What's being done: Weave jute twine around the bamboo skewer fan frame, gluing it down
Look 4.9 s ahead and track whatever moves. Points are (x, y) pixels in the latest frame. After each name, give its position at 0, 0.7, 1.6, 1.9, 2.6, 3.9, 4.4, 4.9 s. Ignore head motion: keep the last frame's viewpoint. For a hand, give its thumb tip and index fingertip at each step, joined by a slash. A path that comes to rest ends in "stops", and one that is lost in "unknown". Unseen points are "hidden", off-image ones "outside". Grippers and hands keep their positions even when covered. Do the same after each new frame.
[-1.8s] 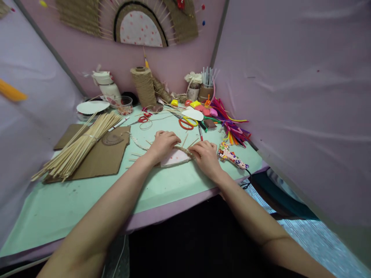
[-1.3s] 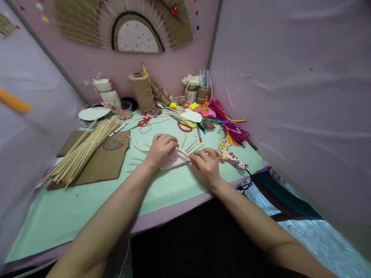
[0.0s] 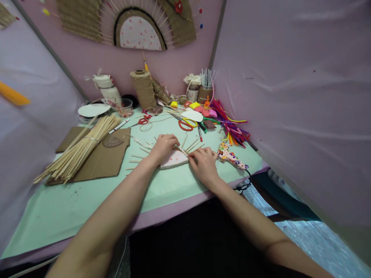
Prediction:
white semicircle cutout: (192, 115) (192, 115) (192, 115) (192, 115) (192, 115) (192, 115) (192, 115) (197, 97)
left hand: (174, 145)/(179, 146) (173, 145)/(178, 148) (169, 149)/(174, 152) (169, 150)/(174, 152) (169, 150)/(174, 150) (168, 152)/(174, 148) (168, 151)/(174, 148) (171, 153)/(174, 150)
right hand: (189, 156)/(188, 158) (185, 162)/(185, 151) (183, 162)/(184, 150) (182, 162)/(182, 147) (174, 168)/(174, 151) (181, 130)/(181, 126) (206, 140)/(204, 140) (199, 109)/(202, 109)

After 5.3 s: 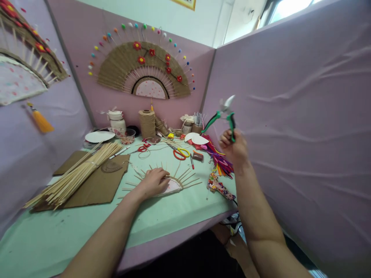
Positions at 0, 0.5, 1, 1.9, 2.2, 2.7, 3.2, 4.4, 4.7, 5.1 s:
cream braided twine: (170, 177) (171, 177) (168, 176) (172, 178) (172, 178) (171, 177) (168, 176) (152, 174) (154, 173) (154, 171)
green-handled pruning shears: (225, 116) (297, 148) (186, 143) (186, 147) stops
left hand: (168, 178)/(170, 176) (165, 178)/(171, 177) (164, 177)/(170, 176) (172, 193)/(175, 176) (172, 191)/(175, 174) (172, 191)/(176, 173) (170, 190)/(173, 166) (149, 171)/(153, 164) (152, 171)/(154, 171) (152, 167)/(154, 167)
right hand: (232, 126)/(231, 137) (327, 169)/(294, 177) (189, 146)/(190, 146) (176, 191)/(178, 182) (177, 190)/(178, 185) (175, 188)/(178, 172) (172, 184)/(174, 166) (168, 185)/(166, 168) stops

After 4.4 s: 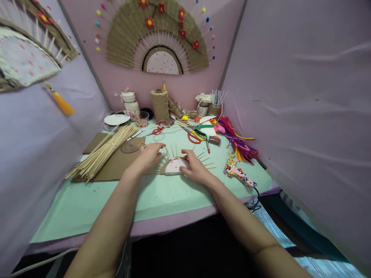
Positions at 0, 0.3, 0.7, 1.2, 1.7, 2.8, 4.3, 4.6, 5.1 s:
cream braided twine: (166, 156) (168, 155) (168, 153) (163, 157) (153, 168) (160, 166) (168, 160) (167, 158) (170, 154)
floral patterned glue gun: (237, 171) (237, 171) (237, 171) (237, 171) (237, 171) (237, 171) (235, 168) (236, 158) (188, 155)
left hand: (163, 153)/(167, 146) (166, 153)/(168, 153) (166, 149)/(168, 149) (158, 161)/(160, 152) (133, 171)/(132, 165) (154, 160)/(153, 166) (164, 162)/(167, 159) (162, 160)/(168, 158) (168, 149)/(170, 151)
right hand: (182, 167)/(180, 151) (182, 167)/(180, 151) (181, 167)/(180, 152) (181, 167)/(180, 152) (181, 168)/(179, 154) (181, 168)/(179, 154) (234, 174)/(234, 166) (235, 164)/(234, 169) (193, 161)/(202, 167)

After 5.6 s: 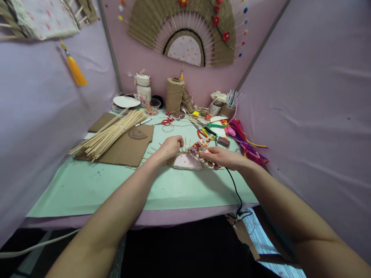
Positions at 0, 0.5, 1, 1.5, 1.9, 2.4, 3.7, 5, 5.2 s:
floral patterned glue gun: (202, 149) (201, 149) (200, 148) (200, 148) (198, 149) (194, 149) (187, 151) (183, 156) (181, 157)
right hand: (198, 154)/(205, 162) (198, 153)/(205, 161) (197, 153)/(205, 162) (197, 154)/(205, 162) (195, 153)/(203, 162) (193, 152)/(202, 161) (187, 155)/(198, 163) (184, 160)/(196, 167) (184, 161)/(197, 168)

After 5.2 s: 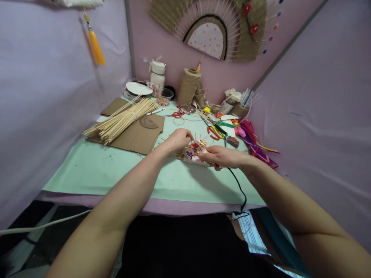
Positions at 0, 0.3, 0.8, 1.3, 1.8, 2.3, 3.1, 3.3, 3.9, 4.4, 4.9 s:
cream braided twine: (192, 141) (193, 141) (192, 141) (192, 140) (185, 144) (184, 147) stops
floral patterned glue gun: (197, 150) (196, 151) (198, 152) (252, 160) (252, 174) (254, 178) stops
left hand: (187, 139)/(193, 141) (187, 140)/(193, 141) (186, 139)/(193, 141) (187, 138)/(193, 139) (182, 143)/(185, 145) (182, 147)/(185, 149) (181, 147)/(183, 148) (179, 148)/(184, 144) (179, 148)/(181, 149) (180, 149)/(182, 151) (181, 152)/(183, 148)
right hand: (198, 155)/(208, 163) (197, 156)/(208, 164) (199, 158)/(209, 165) (244, 166)/(250, 171) (248, 177)/(255, 168) (198, 164)/(194, 160) (194, 164)/(197, 146) (193, 161)/(195, 143) (193, 163)/(193, 137) stops

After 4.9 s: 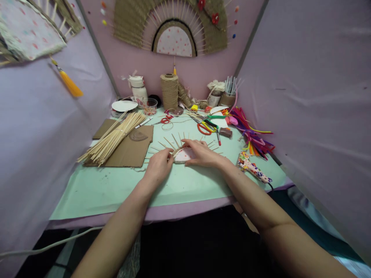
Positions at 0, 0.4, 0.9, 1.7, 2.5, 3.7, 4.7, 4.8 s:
bamboo skewer fan frame with dotted semicircle base: (183, 154) (183, 154) (183, 154) (183, 154) (183, 154) (182, 124) (189, 136) (190, 136)
cream braided twine: (174, 154) (174, 154) (174, 156) (181, 149) (174, 156) (168, 129) (175, 144) (175, 144)
left hand: (171, 157)/(174, 152) (172, 161)/(174, 152) (174, 167)/(174, 156) (181, 156)/(186, 140) (157, 137)/(158, 138) (182, 129)/(179, 127) (194, 139)/(193, 135) (194, 140)/(193, 135)
right hand: (185, 165)/(180, 142) (185, 165)/(180, 142) (185, 165)/(180, 141) (189, 163)/(187, 139) (189, 162)/(187, 140) (192, 140)/(197, 119) (200, 138)/(195, 136) (200, 138)/(196, 136)

